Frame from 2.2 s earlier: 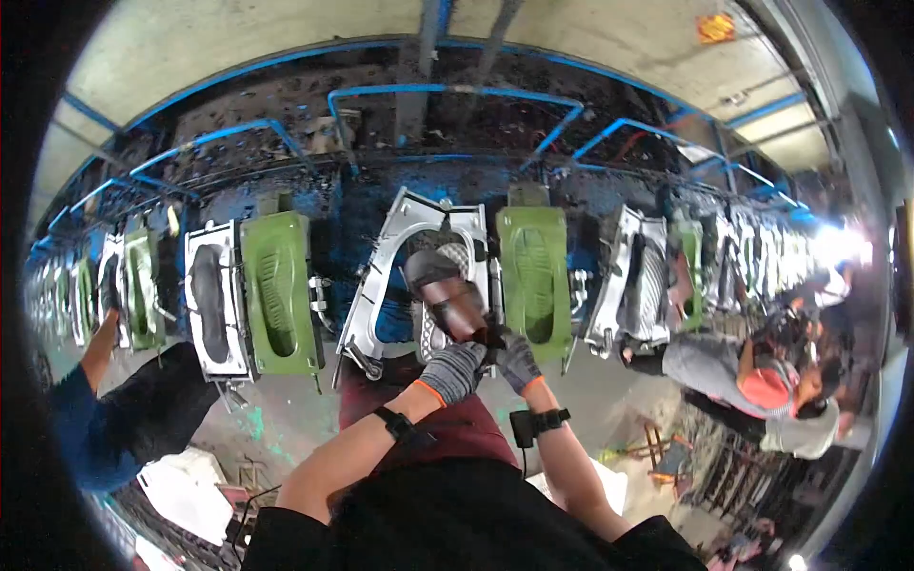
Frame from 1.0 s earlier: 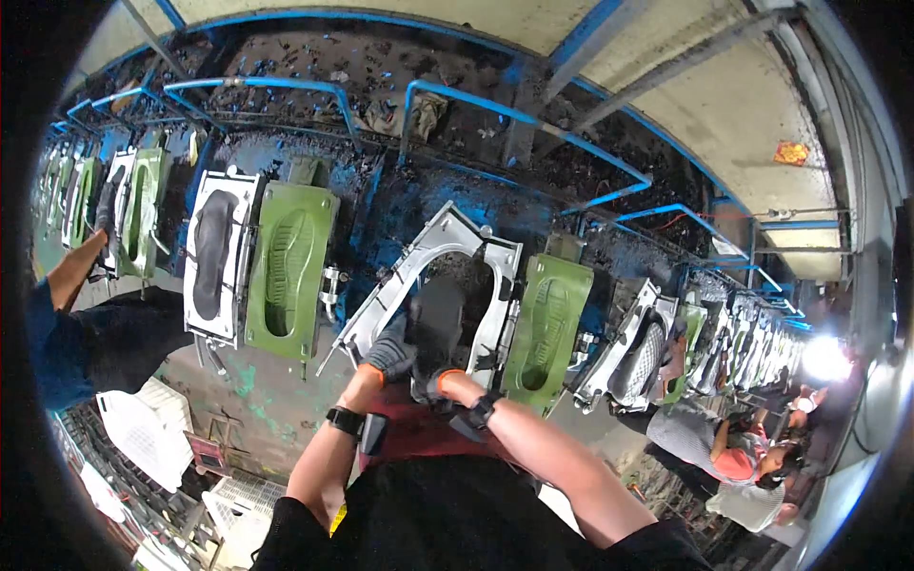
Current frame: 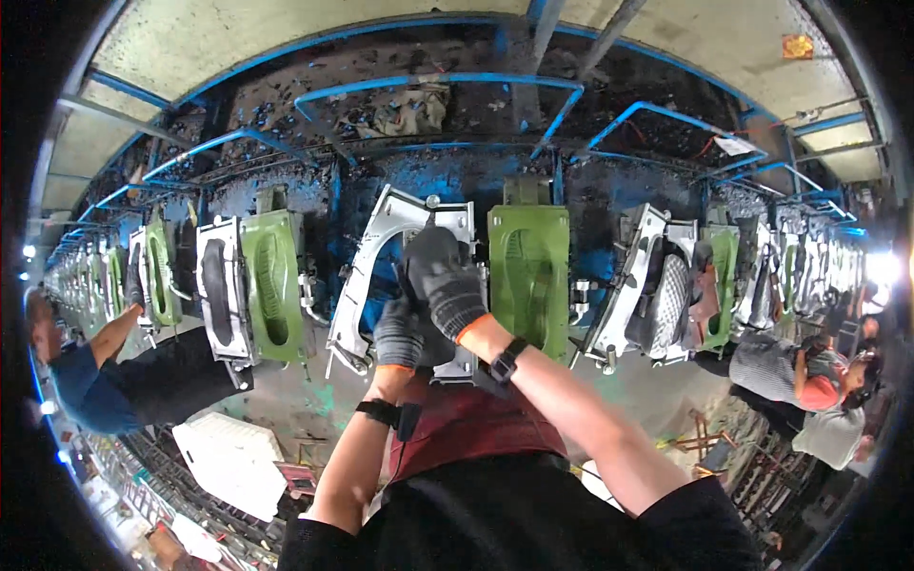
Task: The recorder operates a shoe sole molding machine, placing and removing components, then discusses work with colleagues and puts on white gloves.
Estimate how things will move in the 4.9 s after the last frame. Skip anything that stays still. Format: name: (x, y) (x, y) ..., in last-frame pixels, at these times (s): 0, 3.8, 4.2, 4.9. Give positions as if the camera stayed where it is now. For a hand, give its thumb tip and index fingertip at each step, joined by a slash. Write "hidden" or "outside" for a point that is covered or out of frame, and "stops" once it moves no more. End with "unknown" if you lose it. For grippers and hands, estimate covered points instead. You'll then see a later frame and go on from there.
dark shoe last: (431, 285) (462, 293) stops
dark shoe last: (668, 300) (650, 298) (646, 322) (669, 292)
left hand: (420, 305)/(417, 288) (630, 351)/(632, 331) (629, 303)/(624, 297) (647, 292)/(634, 285)
right hand: (424, 291)/(425, 279) (627, 325)/(623, 309) (646, 305)/(648, 310) (674, 306)/(672, 297)

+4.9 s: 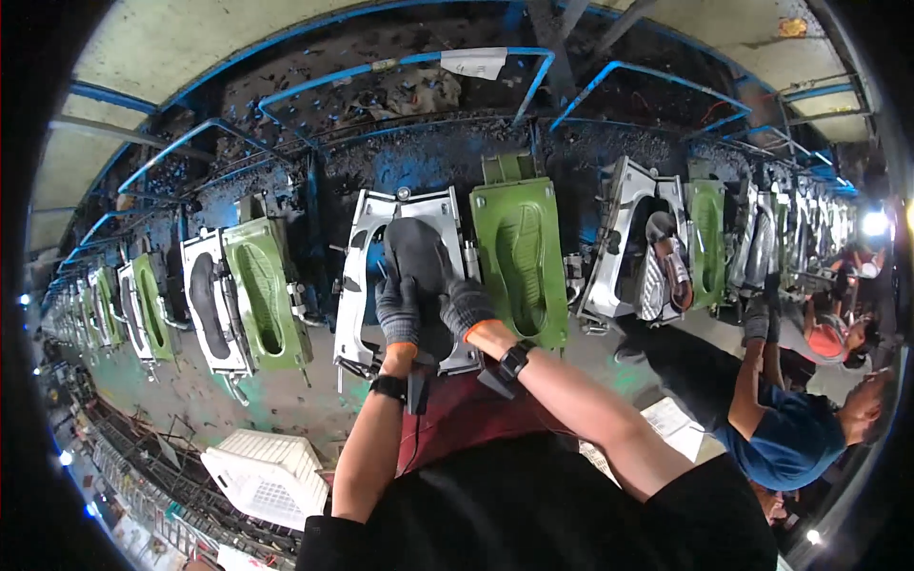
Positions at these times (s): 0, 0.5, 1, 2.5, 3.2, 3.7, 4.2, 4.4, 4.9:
silver hinged mold frame: (407, 278) (395, 285) (413, 299) (416, 292) (412, 282) (431, 283) (393, 297) (439, 289) (401, 294)
left hand: (407, 279)/(400, 271) (374, 375)/(330, 330) (385, 331)/(370, 309) (443, 279)/(425, 246) (456, 290)/(427, 246) (457, 292)/(430, 251) (369, 293)/(376, 289) (395, 319)/(392, 316) (647, 332)/(659, 315)
right hand: (440, 293)/(446, 280) (401, 301)/(389, 290) (411, 353)/(419, 301) (421, 396)/(439, 348) (421, 405)/(428, 350) (442, 398)/(442, 388) (458, 398)/(433, 382) (469, 404)/(462, 388) (669, 321)/(671, 315)

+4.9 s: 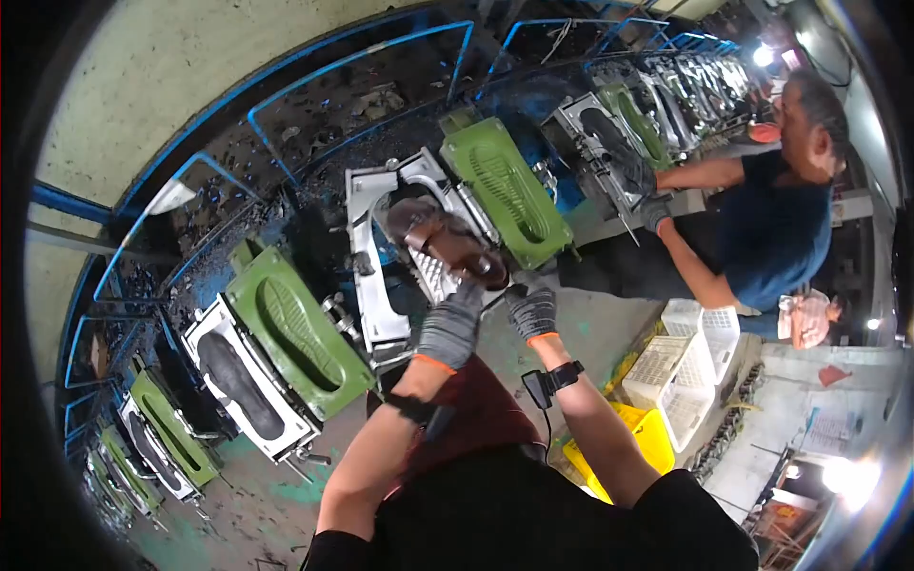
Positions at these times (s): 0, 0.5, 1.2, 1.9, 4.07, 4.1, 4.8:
brown sandal upper: (451, 246) (483, 201) hidden hidden hidden hidden hidden
dark shoe last: (431, 254) (441, 218) (420, 267) (431, 234) (428, 245) (434, 240) (443, 242)
silver hinged mold frame: (407, 250) (407, 250) (407, 250) (407, 250) (432, 248) (439, 243) (433, 250)
left hand: (469, 314)/(475, 289) (466, 250)/(443, 232) (411, 304)/(401, 297) (404, 209)/(403, 211) (417, 259)/(405, 267) (423, 242)/(407, 245) (461, 213)/(432, 183)
right hand: (498, 287)/(505, 278) (494, 239)/(501, 241) (456, 335)/(441, 328) (446, 235)/(454, 230) (477, 322)/(462, 277) (476, 326)/(468, 272) (496, 344)/(473, 294)

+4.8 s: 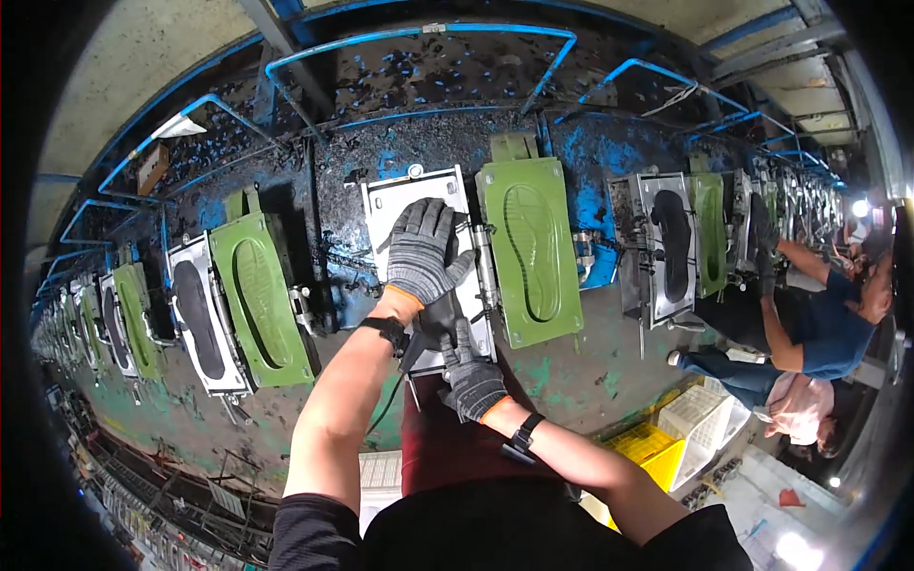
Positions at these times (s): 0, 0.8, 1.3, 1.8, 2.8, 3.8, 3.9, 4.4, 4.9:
dark shoe last: (431, 278) (430, 263) (433, 273) (815, 345) stops
silver hinged mold frame: (428, 271) (425, 265) (433, 270) (417, 270) (811, 345) stops
left hand: (466, 255)/(447, 208) (461, 269)/(436, 220) (477, 263)/(447, 216) (366, 278)/(365, 261) (678, 390)/(679, 379) (691, 364)/(686, 359) (696, 360)/(691, 356) (719, 336)/(725, 323) (714, 315)/(717, 312)
right hand: (446, 394)/(445, 337) (441, 391)/(429, 333) (449, 405)/(457, 376) (467, 388)/(451, 372) (549, 366)/(551, 355) (688, 402)/(679, 404) (707, 393)/(698, 392) (752, 382)/(747, 369) (718, 393)/(713, 387)

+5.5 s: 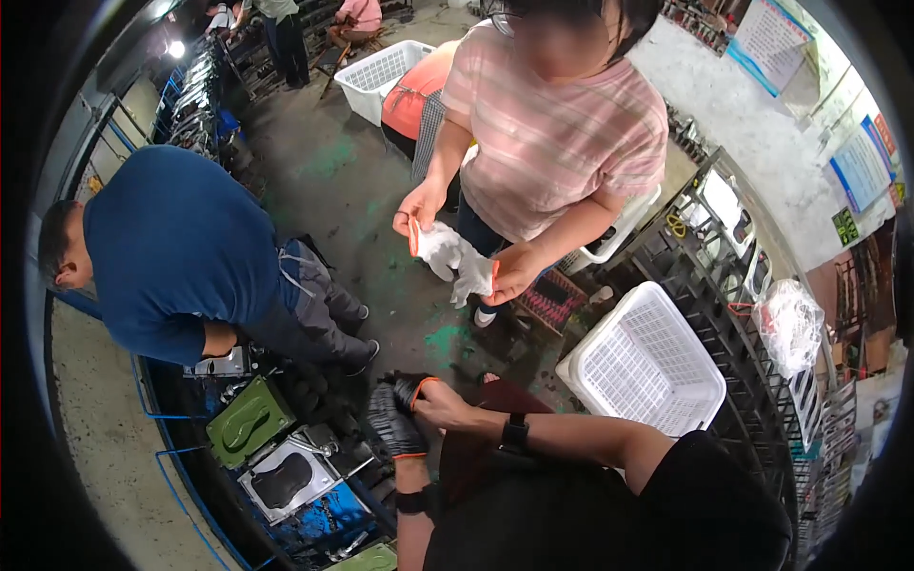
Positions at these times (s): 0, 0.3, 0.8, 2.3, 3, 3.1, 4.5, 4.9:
gray work gloves with orange cuffs: (400, 393) (422, 372) (426, 363) (429, 305) (468, 320) (472, 317) (593, 303) (588, 309)
left hand: (385, 394)/(388, 382) (418, 388)/(415, 364) (416, 420)/(417, 392) (414, 353)/(417, 340) (490, 323)/(483, 314) (513, 330)/(506, 316) (615, 342)/(611, 332) (613, 348)/(613, 332)
right hand: (407, 399)/(410, 399) (423, 359)/(432, 361) (429, 334)/(436, 337) (442, 305)/(444, 311) (505, 328)/(500, 333) (506, 329)/(500, 334) (589, 306)/(585, 314) (589, 314)/(583, 311)

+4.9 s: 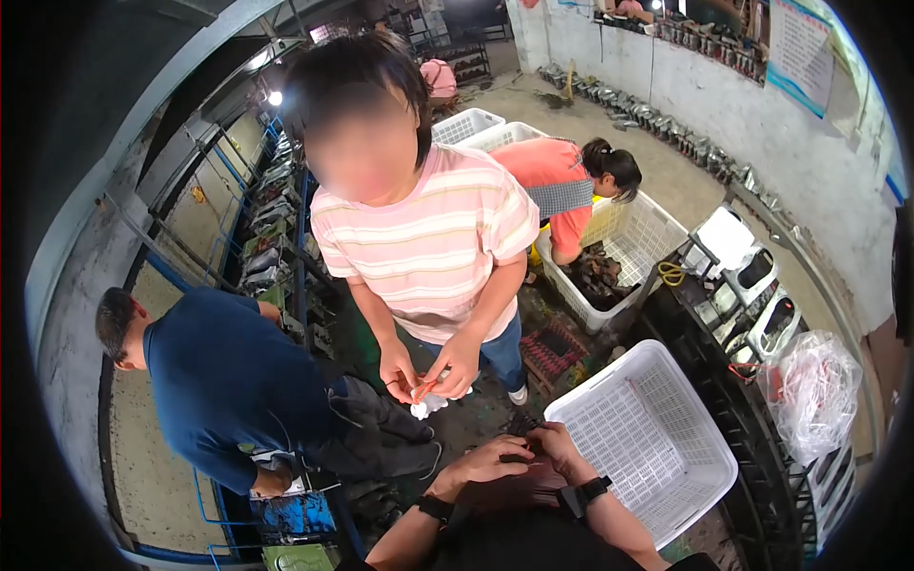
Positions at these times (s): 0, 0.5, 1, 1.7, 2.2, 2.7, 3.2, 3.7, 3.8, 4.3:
gray work gloves with orange cuffs: (524, 430) (527, 428) (524, 426) (524, 425) (521, 421) (508, 412) (552, 442) (644, 444) (671, 415) (745, 322)
left hand: (524, 470)/(533, 455) (525, 475)/(535, 458) (503, 461)/(512, 450) (486, 461)/(494, 452) (450, 453)/(453, 452) (427, 446)/(430, 445) (415, 426)/(396, 401) (401, 407)/(398, 395) (409, 407)/(409, 398) (417, 425)/(415, 413)
right hand: (531, 431)/(537, 424) (527, 434)/(527, 435) (532, 423)/(530, 426) (533, 415)/(531, 420) (529, 416)/(527, 420) (516, 407)/(514, 411) (555, 453)/(554, 456) (658, 435)/(662, 434) (687, 412)/(691, 410) (743, 336)/(741, 336)

